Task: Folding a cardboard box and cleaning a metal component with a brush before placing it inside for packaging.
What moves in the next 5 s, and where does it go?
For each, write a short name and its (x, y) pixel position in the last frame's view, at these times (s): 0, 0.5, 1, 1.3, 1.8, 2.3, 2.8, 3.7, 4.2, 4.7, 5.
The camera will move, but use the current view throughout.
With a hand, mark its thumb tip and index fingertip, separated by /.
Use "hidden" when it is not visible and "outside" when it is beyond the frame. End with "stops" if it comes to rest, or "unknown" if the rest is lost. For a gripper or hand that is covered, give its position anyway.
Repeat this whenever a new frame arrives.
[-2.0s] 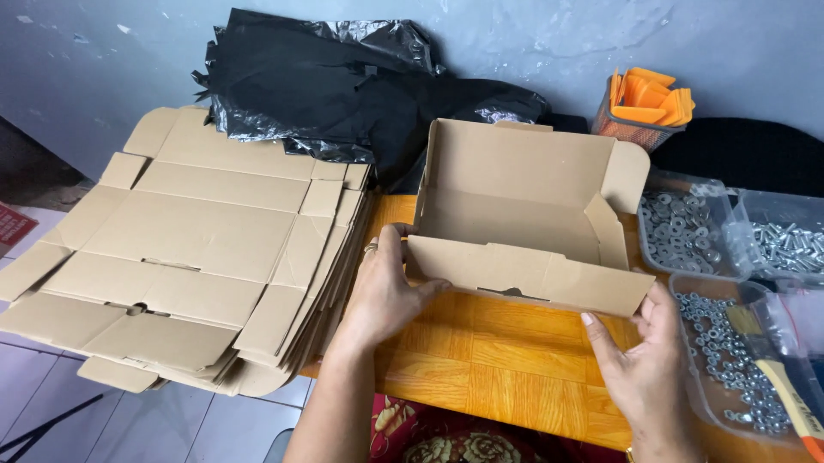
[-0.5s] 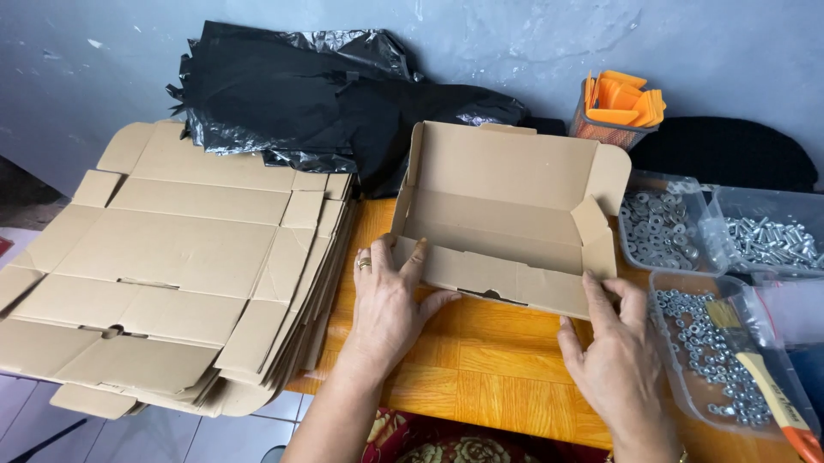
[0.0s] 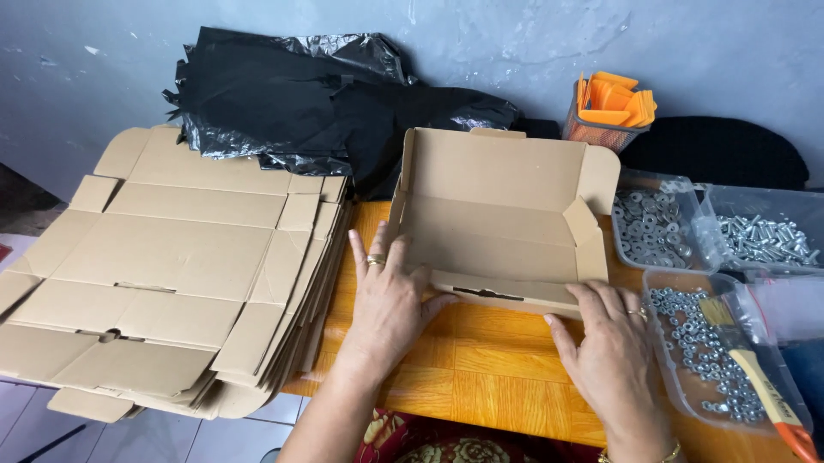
folded brown cardboard box: (497, 225) (491, 226) (487, 229) (486, 241) (494, 244) (490, 251) (487, 261) (488, 276) (488, 281) (486, 290) (485, 287)
left hand: (459, 297)/(421, 286) (466, 296)/(458, 305) (436, 305)/(461, 315) (474, 345)/(454, 321) (444, 232)/(427, 225) (388, 249)/(381, 229) (380, 251)/(385, 220) (391, 231)/(392, 229) (434, 254)/(413, 258) (422, 258)/(407, 277) (408, 246)/(394, 251)
right hand: (549, 320)/(573, 283) (538, 319)/(567, 295) (546, 316)/(588, 283) (575, 307)/(577, 291) (583, 306)/(591, 276) (585, 314)/(586, 286) (595, 303)/(602, 264) (587, 305)/(591, 268) (590, 307)/(587, 265) (592, 310)/(572, 296) (592, 297)/(573, 283)

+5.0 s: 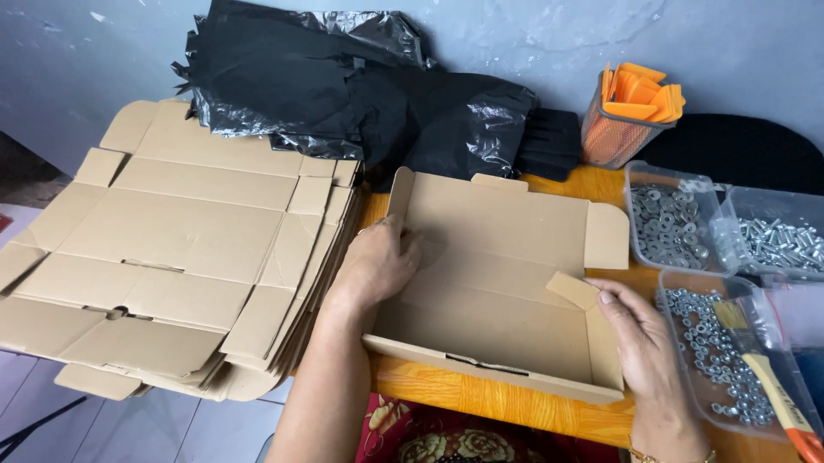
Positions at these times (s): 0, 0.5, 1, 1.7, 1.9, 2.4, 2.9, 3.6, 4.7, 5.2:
black plastic bag: (451, 125) (451, 125) (451, 125) (451, 125) (451, 125) (451, 125) (435, 110) (391, 11) (284, 45) (262, 44)
left hand: (418, 238)/(404, 242) (411, 240)/(398, 230) (418, 225)/(375, 213) (406, 212)/(392, 214) (423, 216)/(390, 216) (435, 209)/(401, 189) (428, 214)/(396, 195) (438, 215)/(405, 210) (446, 236)/(413, 208) (448, 229)/(416, 210)
right hand: (605, 298)/(585, 282) (609, 296)/(608, 265) (599, 301)/(611, 268) (574, 316)/(595, 257) (569, 262)/(581, 219) (523, 125)/(544, 116) (482, 117)/(522, 91) outside (374, 55)/(371, 54) (328, 52)/outside

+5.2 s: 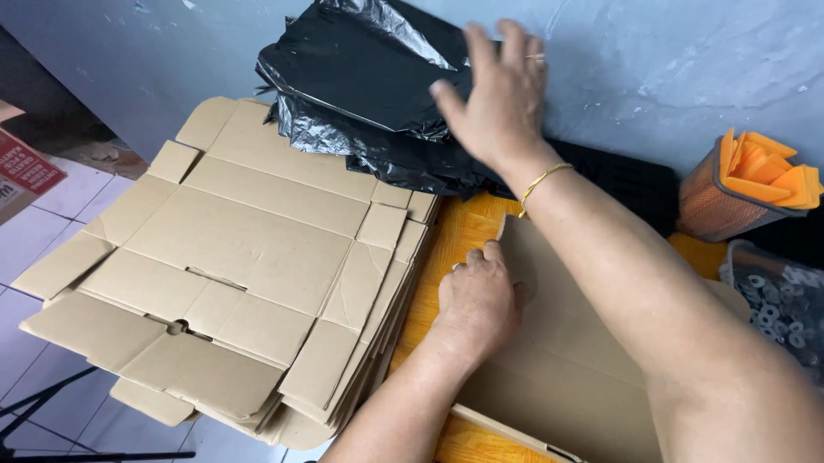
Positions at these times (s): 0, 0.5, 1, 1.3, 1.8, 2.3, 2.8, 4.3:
folded brown cardboard box: (566, 350) (573, 353) (595, 357) (599, 355) (601, 349) (597, 350) (598, 352) (615, 338)
black plastic bag: (367, 67) (381, 70) (446, 78) stops
black metal plate with N cutout: (612, 176) (612, 176) (612, 176) (612, 176) (612, 176) (628, 176) (648, 188) (790, 242)
left hand: (525, 287)/(491, 258) (516, 296)/(486, 256) (520, 275)/(484, 246) (518, 256)/(488, 235) (505, 272)/(493, 239) (516, 289)/(493, 256) (500, 290)/(490, 258) (532, 227)/(520, 202)
right hand: (434, 83)/(466, 29) (431, 153)/(432, 82) (582, 191)/(581, 172) (595, 203)/(598, 158) (591, 215)/(594, 154) (587, 219)/(603, 149) (572, 222)/(603, 164) (658, 228)/(651, 159)

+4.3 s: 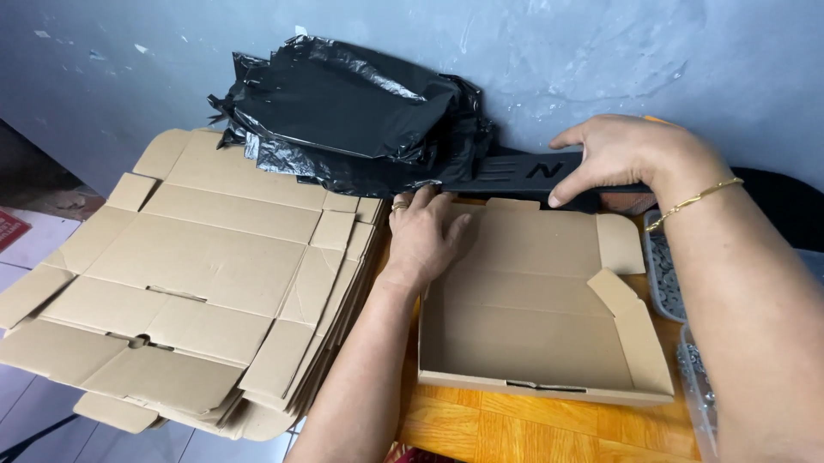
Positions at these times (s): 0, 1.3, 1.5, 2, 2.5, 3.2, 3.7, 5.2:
folded brown cardboard box: (534, 302) (512, 312) (512, 312) (512, 312) (512, 312) (512, 312) (528, 299) (536, 283)
black plastic bag: (354, 103) (354, 103) (330, 99) (328, 101) (302, 102) (300, 109) stops
black metal plate with N cutout: (543, 171) (504, 241) (490, 243) (481, 240) (472, 234) (489, 220) (495, 205) (533, 248)
left hand: (464, 218)/(454, 197) (433, 206)/(440, 211) (431, 209)/(435, 213) (428, 208)/(433, 210) (429, 206)/(431, 217) (400, 195)/(411, 193) (385, 193)/(390, 197) (407, 200)/(418, 202)
right hand: (556, 202)/(551, 145) (445, 117)/(470, 130) (412, 113)/(443, 125) (407, 125)/(431, 130) (386, 109)/(400, 108) (528, 338)/(538, 318) (574, 384)/(533, 388) (604, 340)/(602, 297)

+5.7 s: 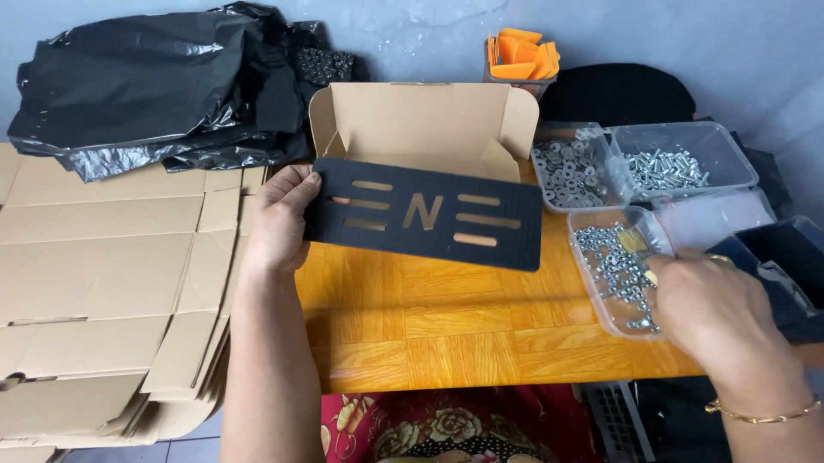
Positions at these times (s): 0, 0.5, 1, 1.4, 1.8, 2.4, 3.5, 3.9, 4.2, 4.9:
black metal plate with N cutout: (422, 212) (435, 239) (442, 278) (437, 291) (433, 278) stops
paintbrush with orange-tipped handle: (653, 275) (663, 256) (511, 293) (455, 301) (407, 302) (389, 291) (347, 319) (336, 314) (324, 297) (474, 293)
left hand: (316, 174)/(323, 179) (331, 199)/(338, 196) (346, 247)/(348, 243) (358, 261)/(358, 252) (364, 253)/(359, 242) (356, 258)/(340, 248) stops
right hand: (658, 289)/(648, 270) (671, 271)/(672, 242) (565, 307)/(540, 278) (532, 295)/(516, 272) (474, 294)/(462, 276) (465, 307)/(450, 289) (442, 329)/(436, 330) (436, 330)/(431, 326) (449, 318)/(441, 308) (546, 277)/(540, 280)

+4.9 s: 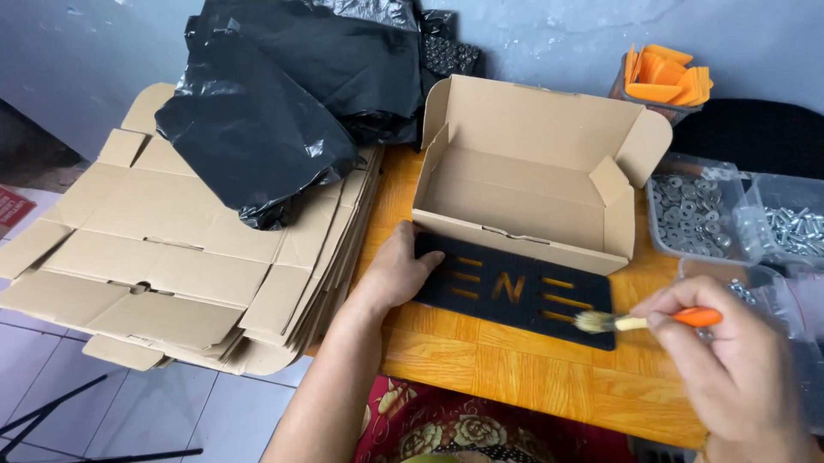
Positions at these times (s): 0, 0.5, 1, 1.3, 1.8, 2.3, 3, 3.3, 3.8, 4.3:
paintbrush with orange-tipped handle: (635, 323) (633, 312) (617, 301) (513, 280) (573, 302) (612, 296) (571, 283) (667, 330) (656, 339) (592, 333)
left hand: (440, 253)/(423, 239) (438, 253)/(420, 242) (435, 252)/(420, 236) (423, 236)/(419, 242) (418, 244)/(415, 243) stops
right hand: (656, 319)/(649, 320) (651, 316)/(645, 309) (629, 312)/(631, 303) (534, 316)/(528, 294) (595, 316)/(587, 308) (638, 312)/(630, 307) (584, 319)/(583, 307) (690, 326)/(681, 329) (682, 347)/(673, 346) (613, 357)/(612, 356)

